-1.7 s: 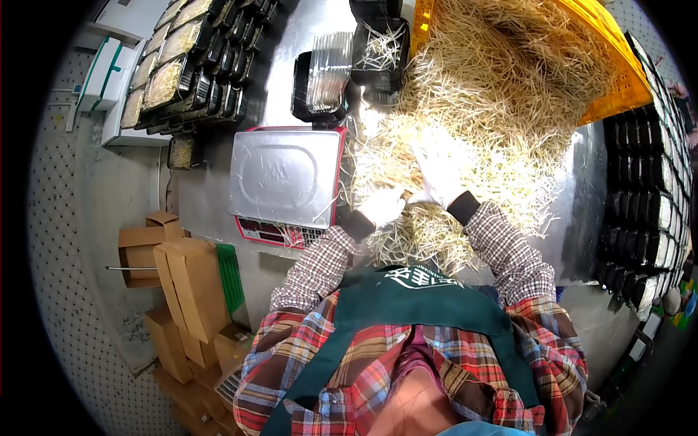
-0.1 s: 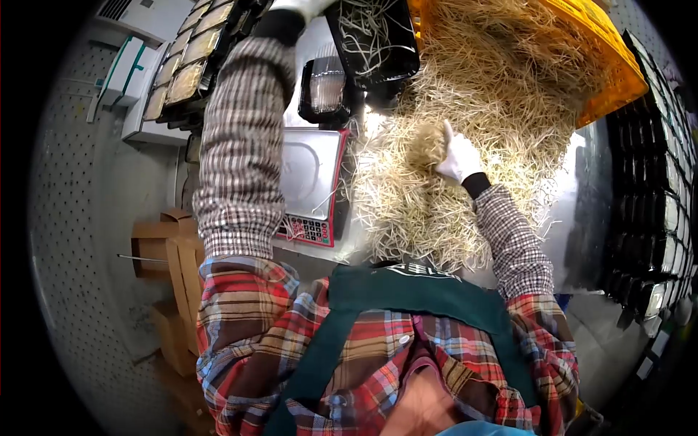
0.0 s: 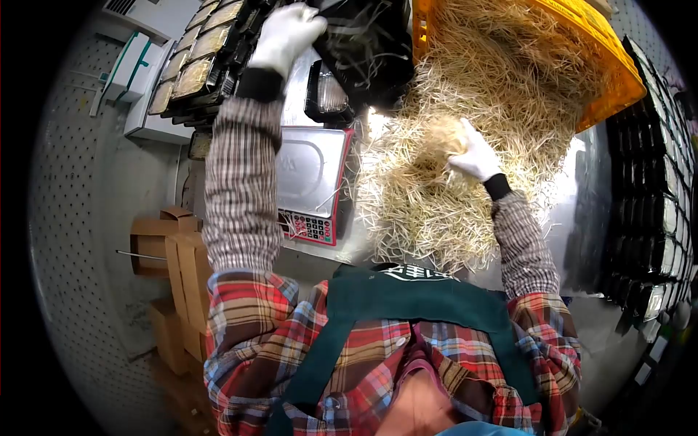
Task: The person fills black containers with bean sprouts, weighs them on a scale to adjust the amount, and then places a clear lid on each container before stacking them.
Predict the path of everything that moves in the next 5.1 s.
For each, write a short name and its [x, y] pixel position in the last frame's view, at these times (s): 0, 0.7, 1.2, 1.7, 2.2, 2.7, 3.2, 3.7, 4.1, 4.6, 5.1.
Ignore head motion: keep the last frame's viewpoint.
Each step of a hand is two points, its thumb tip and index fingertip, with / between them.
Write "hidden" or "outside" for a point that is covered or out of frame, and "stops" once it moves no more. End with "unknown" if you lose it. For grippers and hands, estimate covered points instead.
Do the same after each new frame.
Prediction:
black plastic container: [365, 49] [379, 155] [291, 173] [277, 178] [294, 175] [300, 175] [286, 178] [281, 177] [279, 178] [279, 178] [272, 179]
bunch of bean sprouts: [444, 137] [370, 169] [280, 177] [271, 176] [298, 177] [305, 176] [289, 177] [286, 177] [281, 177] [282, 176] [276, 178]
left hand: [313, 24]/[313, 17] [343, 147]/[346, 132] [290, 194]/[277, 156] [272, 187]/[275, 152] [302, 172]/[307, 154] [301, 169]/[303, 149] [287, 177]/[291, 155] [293, 181]/[292, 158] [253, 180]/[256, 152] [292, 187]/[293, 163] [293, 187]/[293, 156]
right hand: [454, 158]/[462, 121] [390, 170]/[381, 148] [288, 181]/[266, 158] [285, 182]/[261, 153] [325, 169]/[326, 156] [394, 175]/[398, 167] [314, 194]/[305, 155] [356, 175]/[352, 169] [376, 177]/[376, 156] [328, 173]/[333, 170] [305, 164]/[301, 147]

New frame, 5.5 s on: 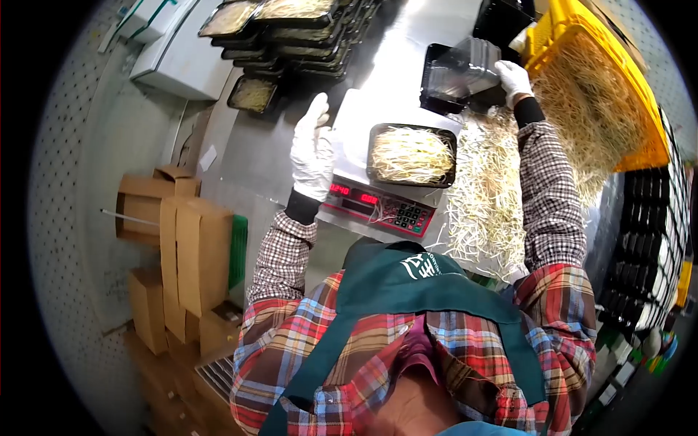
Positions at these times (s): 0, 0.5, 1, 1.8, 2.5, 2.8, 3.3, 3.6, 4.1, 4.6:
black plastic container: [411, 156] [411, 156] [415, 158] [411, 161] [393, 152] [393, 146] [310, 110] [310, 105] [309, 95] [309, 95]
clear plastic lid: [467, 65] [471, 101] [416, 153] [410, 158] [393, 150] [393, 144] [310, 108] [310, 103] [309, 94] [309, 94]
bunch of bean sprouts: [411, 155] [411, 155] [415, 157] [411, 160] [391, 151] [384, 145] [310, 109] [310, 104] [309, 94] [309, 94]
left hand: [329, 128]/[325, 104] [311, 113]/[351, 104] [386, 146]/[389, 131] [378, 138]/[379, 128] [362, 156]/[357, 155] [379, 169]/[380, 172] [302, 127]/[305, 121] [296, 109]/[300, 109] [464, 177]/[476, 145] [531, 143]/[552, 124]
right hand: [494, 62]/[494, 63] [503, 142]/[487, 143] [461, 150]/[458, 135] [446, 137]/[444, 129] [398, 135]/[413, 102] [373, 127]/[382, 105] [400, 118]/[404, 93] [460, 183]/[472, 165] [507, 241]/[545, 216] [553, 179]/[580, 152]

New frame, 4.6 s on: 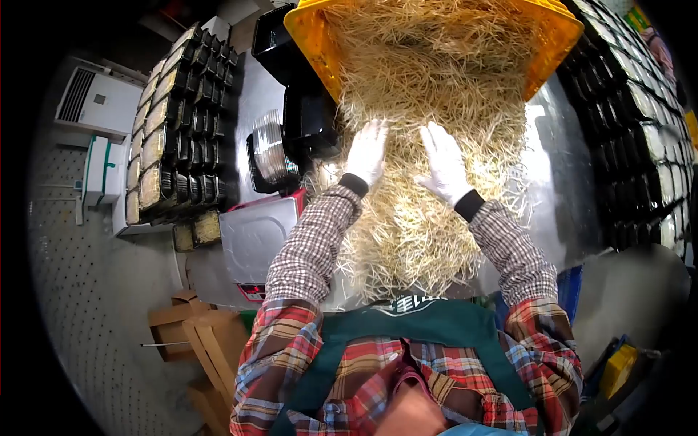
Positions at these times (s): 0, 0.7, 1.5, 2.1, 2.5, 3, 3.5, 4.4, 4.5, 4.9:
bunch of bean sprouts: hidden hidden [411, 153] [417, 186] [452, 157] [385, 195] [392, 178] [432, 196] [465, 167] [385, 196]
left hand: [379, 156]/[383, 121] [383, 117]/[386, 91] [394, 180]/[380, 131] [395, 210]/[397, 172] [375, 187]/[383, 159] [377, 225]/[367, 173] [377, 196]/[375, 163] [385, 203]/[390, 188] [380, 207]/[386, 190] [352, 238]/[345, 211]
right hand: [419, 178]/[427, 128] [427, 117]/[412, 89] [437, 169]/[432, 126] [450, 199]/[437, 164] [474, 175]/[457, 137] [399, 222]/[394, 167] [408, 189]/[397, 145] [481, 174]/[457, 158] [489, 171]/[473, 142] [397, 204]/[388, 161]

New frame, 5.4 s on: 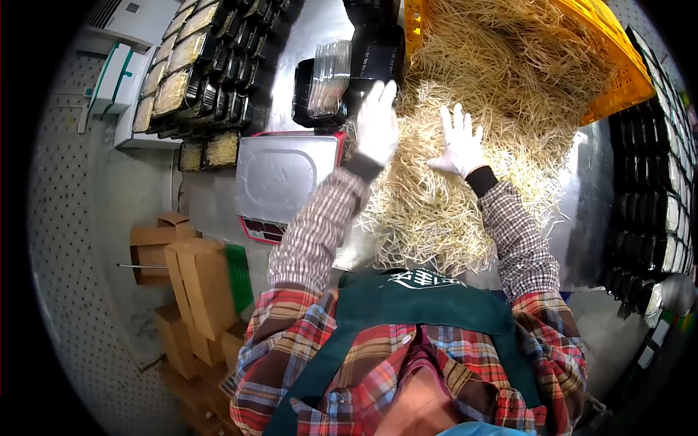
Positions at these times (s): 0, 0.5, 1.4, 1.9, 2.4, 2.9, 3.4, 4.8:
black plastic container: [376, 57] [376, 52] [417, 159] [412, 157] [420, 146] [470, 168] [301, 185] [289, 182]
bunch of bean sprouts: [436, 144] [436, 144] [436, 144] [482, 153] [524, 142] [513, 169] [293, 187] [299, 181]
left hand: [390, 111]/[389, 85] [399, 64]/[393, 66] [424, 192]/[423, 175] [383, 170]/[368, 152] [385, 150]/[374, 126] [446, 159]/[444, 123] [283, 188]/[272, 161] [298, 198]/[297, 163]
right hand: [429, 164]/[445, 108] [434, 161]/[453, 114] [475, 177]/[495, 124] [487, 173]/[503, 124] [527, 166]/[536, 123] [520, 168]/[515, 153] [298, 190]/[262, 169] [319, 178]/[315, 155]

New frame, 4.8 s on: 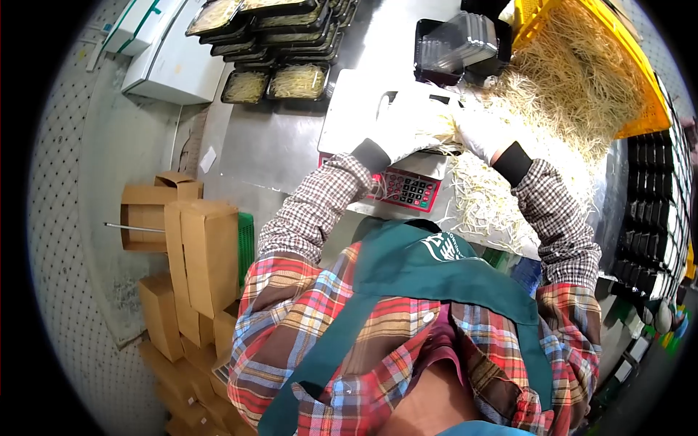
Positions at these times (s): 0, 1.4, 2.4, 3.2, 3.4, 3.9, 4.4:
bunch of bean sprouts: [431, 123] [433, 122] [421, 121] [437, 123] [422, 122] [427, 127] [417, 124]
left hand: [437, 138]/[436, 105] [434, 134]/[442, 99] [414, 150]/[404, 96] [432, 151]/[427, 104] [432, 144]/[429, 105] [427, 138]/[425, 104] [377, 127]/[373, 86]
right hand: [456, 125]/[454, 103] [462, 141]/[458, 130] [433, 116]/[429, 100] [488, 133]/[497, 111] [428, 119]/[428, 103] [437, 112]/[427, 100] [468, 152]/[484, 104]

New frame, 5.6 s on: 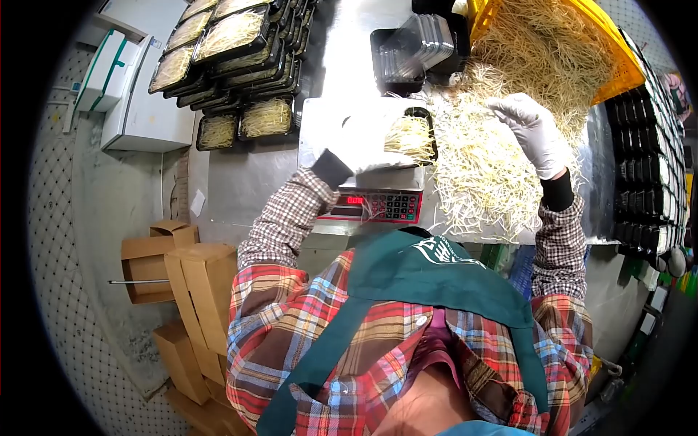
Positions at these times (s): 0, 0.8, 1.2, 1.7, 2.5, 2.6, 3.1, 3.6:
clear plastic lid: hidden hidden hidden [406, 44] [398, 36] [406, 26] [384, 137] [392, 139]
bunch of bean sprouts: [405, 137] [400, 139] [391, 141] stops
left hand: [404, 150]/[401, 108] [403, 158]/[398, 116] [394, 146]/[394, 120] [313, 136]/[306, 118] [410, 130]/[410, 113] [406, 125]/[406, 111] [337, 150]/[335, 130] [353, 117]/[349, 114]
right hand: [493, 116]/[487, 106] [419, 147]/[405, 105] [403, 139]/[405, 115] [422, 47]/[416, 42] [417, 18]/[415, 15] [431, 5]/[429, 1] [416, 132]/[413, 116] [423, 110]/[425, 105]

